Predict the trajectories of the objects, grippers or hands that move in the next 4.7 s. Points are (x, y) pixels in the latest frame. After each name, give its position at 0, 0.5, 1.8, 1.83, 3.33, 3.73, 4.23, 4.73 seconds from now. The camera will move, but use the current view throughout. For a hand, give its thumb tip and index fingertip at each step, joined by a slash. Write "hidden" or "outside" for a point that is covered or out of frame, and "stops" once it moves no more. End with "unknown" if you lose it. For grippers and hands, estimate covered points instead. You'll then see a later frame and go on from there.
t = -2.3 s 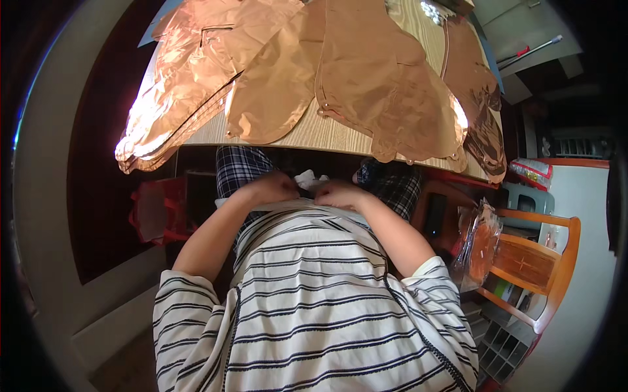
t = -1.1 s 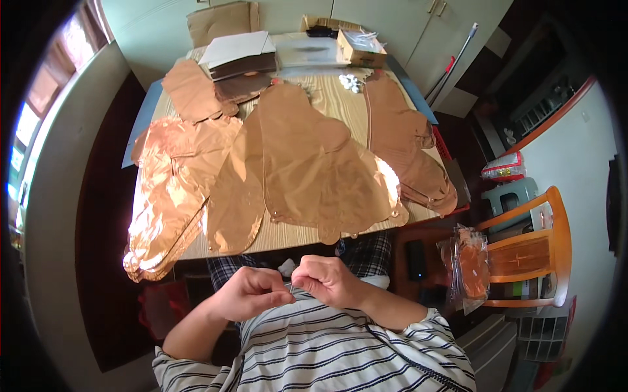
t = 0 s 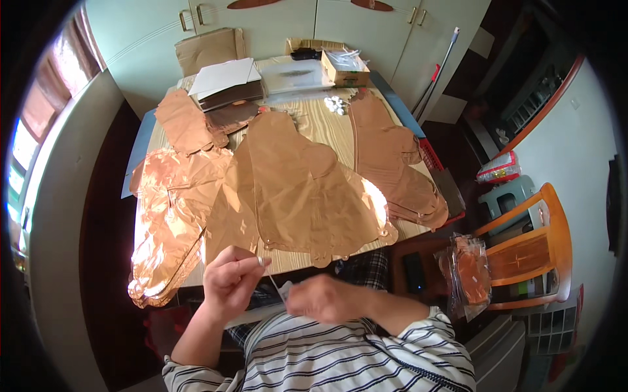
white ribbon coil: (262, 262) (285, 290) (289, 292) (305, 307) (303, 288) (306, 300) (305, 286) (285, 263)
left hand: (258, 272)/(263, 265) (282, 300)/(287, 295) (285, 304)/(284, 303) (287, 309)/(289, 307) (294, 293)/(298, 291) (298, 301)/(306, 296) (298, 291)/(304, 288) (287, 274)/(294, 270)
right hand: (292, 315)/(297, 313) (289, 294)/(292, 293) (293, 305)/(299, 301) (292, 300)/(298, 297) (303, 283)/(309, 285) (300, 275)/(307, 281) (302, 281)/(305, 282) (295, 292)/(301, 291)

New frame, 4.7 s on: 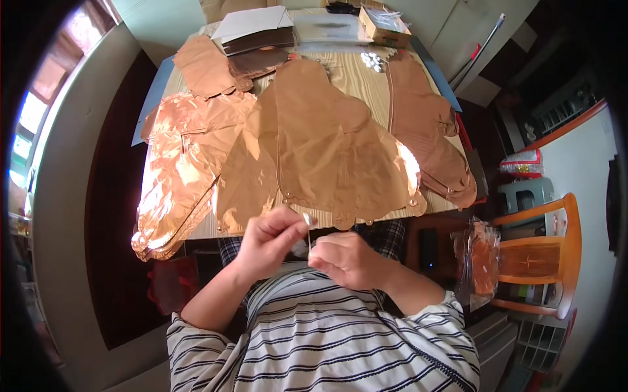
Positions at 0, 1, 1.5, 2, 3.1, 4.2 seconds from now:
white ribbon coil: (307, 220) (308, 221) (320, 237) (312, 234) (320, 262) (374, 79)
left hand: (307, 232)/(315, 229) (300, 226)/(315, 220) (318, 246)/(319, 244) (307, 241)/(313, 240) (310, 265)/(319, 267) (292, 205)/(300, 197)
right hand: (314, 254)/(321, 254) (311, 237)/(321, 237) (323, 231)/(336, 233) (328, 242)/(328, 229) (324, 264)/(322, 251) (374, 73)/(375, 79)

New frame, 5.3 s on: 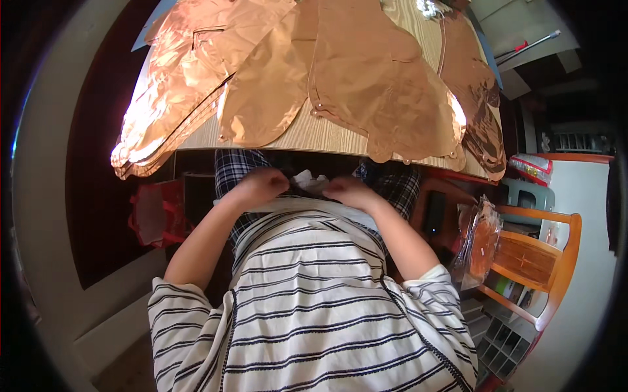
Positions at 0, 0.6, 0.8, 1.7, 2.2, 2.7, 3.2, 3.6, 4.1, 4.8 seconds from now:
white ribbon coil: hidden hidden hidden (299, 197) (352, 208) (331, 185) (319, 138) (359, 221) (348, 183) (349, 189)
left hand: (287, 187)/(286, 186) (289, 190)/(286, 191) (288, 188)/(286, 189) (291, 203)/(297, 199) (331, 207)/(340, 206) (319, 178)/(334, 172) (319, 181)/(330, 174) (326, 207)/(342, 202) (329, 196)/(342, 191) (334, 192)/(342, 188)
right hand: (325, 195)/(327, 192) (302, 198)/(301, 196) (303, 193)/(301, 189) (312, 205)/(306, 214) (352, 198)/(358, 195) (339, 222)/(346, 221) (340, 209)/(344, 207) (354, 190)/(359, 195) (358, 206)/(357, 205) (358, 176)/(359, 176)

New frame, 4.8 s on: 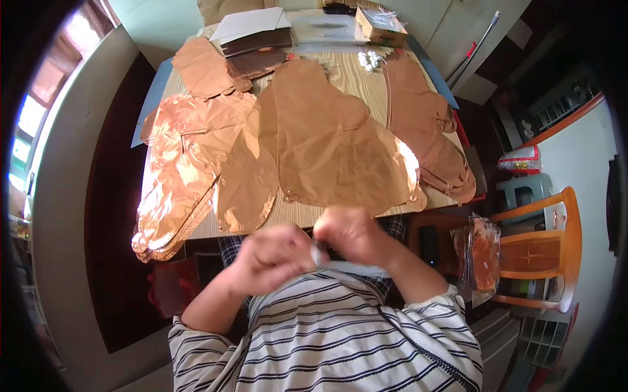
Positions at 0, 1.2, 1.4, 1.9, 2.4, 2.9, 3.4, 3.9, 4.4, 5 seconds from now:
white ribbon coil: (317, 255) (295, 228) (316, 263) (324, 262) (308, 231) (301, 224) (313, 246) (304, 236) (315, 243) (320, 242)
left hand: (307, 259)/(311, 256) (295, 239)/(299, 238) (309, 262)/(316, 260) (306, 265)/(315, 263) (302, 246)/(310, 241) (301, 241)/(309, 237) (307, 251)/(312, 248) (297, 241)/(308, 236) (309, 246)/(318, 247) (316, 242)/(318, 248)
right hand: (321, 244)/(322, 244) (311, 264)/(314, 263) (319, 251)/(322, 250) (319, 248)/(321, 250) (314, 267)/(317, 267) (312, 258)/(317, 259) (315, 244)/(319, 243) (331, 228)/(331, 225) (315, 239)/(317, 234) (332, 252)/(327, 236)

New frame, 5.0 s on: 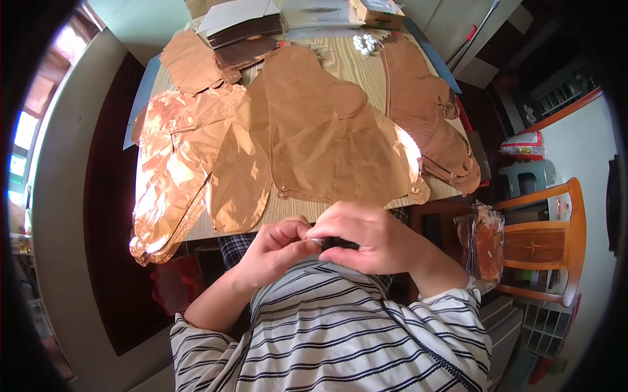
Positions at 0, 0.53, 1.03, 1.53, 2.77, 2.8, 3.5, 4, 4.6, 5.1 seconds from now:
white ribbon coil: (316, 241) (329, 242) (377, 61) (380, 50) hidden hidden hidden hidden hidden hidden
white ribbon coil: hidden hidden hidden hidden hidden hidden hidden (296, 263) (296, 250) (275, 228)
left hand: (312, 241)/(314, 247) (324, 234)/(332, 237) (295, 201)/(306, 197) (286, 216)/(297, 212) (287, 248)/(287, 247) (288, 248)/(288, 247) (294, 246)/(294, 245) (285, 260)/(289, 254) (285, 241)/(289, 239) (288, 256)/(295, 253)
right hand: (328, 252)/(323, 237) (337, 246)/(342, 234) (374, 59)/(378, 61) (384, 51)/(383, 53) (305, 247)/(307, 246) (305, 246)/(306, 245) (305, 238)/(307, 237) (301, 245)/(281, 252) (302, 280)/(304, 276) (306, 270)/(312, 268)

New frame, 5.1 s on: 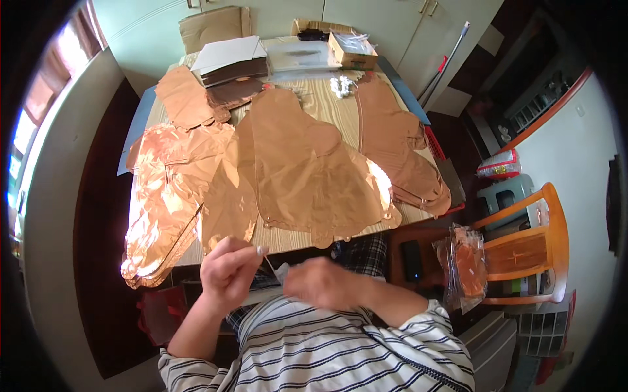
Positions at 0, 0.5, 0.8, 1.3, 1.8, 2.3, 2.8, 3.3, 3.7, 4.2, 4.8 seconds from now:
white ribbon coil: (261, 252) (266, 264) (260, 244) (270, 255) (290, 276) (306, 281) (294, 261) (290, 256) (298, 275) stops
left hand: (274, 277)/(280, 273) (272, 285)/(277, 281) (268, 273)/(275, 269) (271, 276)/(277, 275) (283, 286)/(288, 283) (289, 281)/(298, 279) (286, 272)/(293, 268) (283, 271)/(290, 264) (287, 279)/(298, 273) stops
right hand: (290, 288)/(296, 287) (289, 284)/(294, 283) (287, 297)/(292, 292) (289, 286)/(293, 286) (294, 269)/(299, 270) (298, 257)/(300, 258) (299, 278)/(304, 277) (298, 283)/(301, 281) (298, 257)/(302, 257) (299, 262)/(303, 264) (297, 255)/(303, 254)

